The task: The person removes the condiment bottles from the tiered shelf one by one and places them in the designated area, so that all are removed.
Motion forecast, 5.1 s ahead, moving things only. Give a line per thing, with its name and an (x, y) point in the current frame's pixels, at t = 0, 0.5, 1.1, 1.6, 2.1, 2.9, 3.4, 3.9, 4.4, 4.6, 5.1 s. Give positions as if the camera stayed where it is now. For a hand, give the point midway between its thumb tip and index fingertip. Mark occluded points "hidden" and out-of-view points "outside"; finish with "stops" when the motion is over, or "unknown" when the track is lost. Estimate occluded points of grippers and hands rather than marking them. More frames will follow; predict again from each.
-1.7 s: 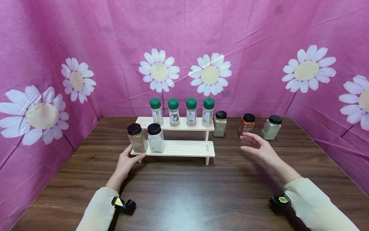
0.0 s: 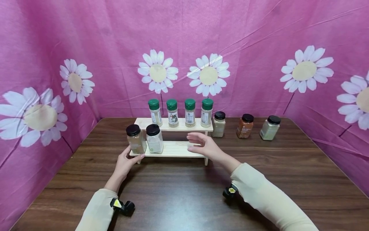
black-lidded jar of white seasoning: (155, 139) (155, 139) (155, 139) (155, 139) (155, 139) (158, 146) (172, 147) (186, 147) (207, 144) (214, 144) (226, 144)
right hand: (191, 142) (177, 144) (164, 141) (158, 139) (157, 138) (161, 145) (174, 146) (189, 146) (212, 144) (219, 143) (231, 143)

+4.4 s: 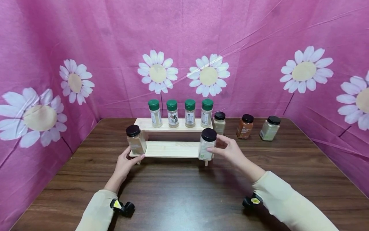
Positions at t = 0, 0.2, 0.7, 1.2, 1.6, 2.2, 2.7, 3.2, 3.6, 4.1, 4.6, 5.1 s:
black-lidded jar of white seasoning: (208, 144) (214, 145) (226, 145) (226, 142) (224, 140) stops
right hand: (212, 144) (219, 144) (231, 144) (230, 143) (229, 140) (227, 138) (226, 139) (227, 138) (228, 137) (231, 135) (238, 138) (239, 145)

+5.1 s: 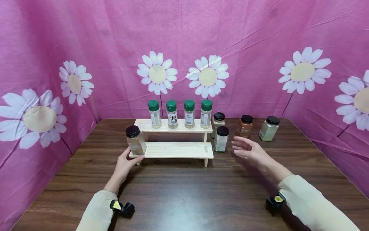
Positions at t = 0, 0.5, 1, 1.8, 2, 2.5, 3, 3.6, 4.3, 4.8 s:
right hand: (239, 145) (231, 148) (216, 150) (197, 145) (191, 144) (174, 144) (160, 142) (149, 140) (139, 140) (138, 139)

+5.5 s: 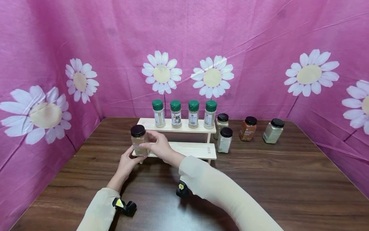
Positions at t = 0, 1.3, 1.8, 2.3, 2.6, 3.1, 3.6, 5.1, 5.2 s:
black-lidded jar of brown spice: (140, 141) (173, 146) (191, 151) (209, 152) (218, 152) (230, 153) (241, 150) (254, 142) (253, 142)
right hand: (142, 139) (177, 144) (197, 149) (216, 151) (225, 152) (238, 154) (249, 150) (265, 141) (265, 141)

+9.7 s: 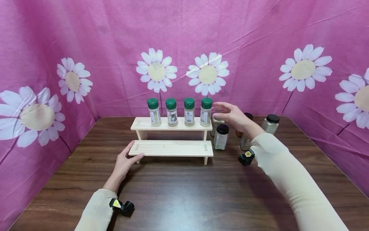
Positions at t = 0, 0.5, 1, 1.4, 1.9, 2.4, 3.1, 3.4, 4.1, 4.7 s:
green-capped seasoning shaker: (206, 112) (206, 112) (206, 112) (206, 113) (211, 114) (225, 113) (253, 109) (263, 111) (278, 123) (278, 134)
right hand: (217, 108) (210, 110) (208, 110) (209, 111) (214, 113) (228, 111) (261, 109) (268, 109) (286, 124) (284, 133)

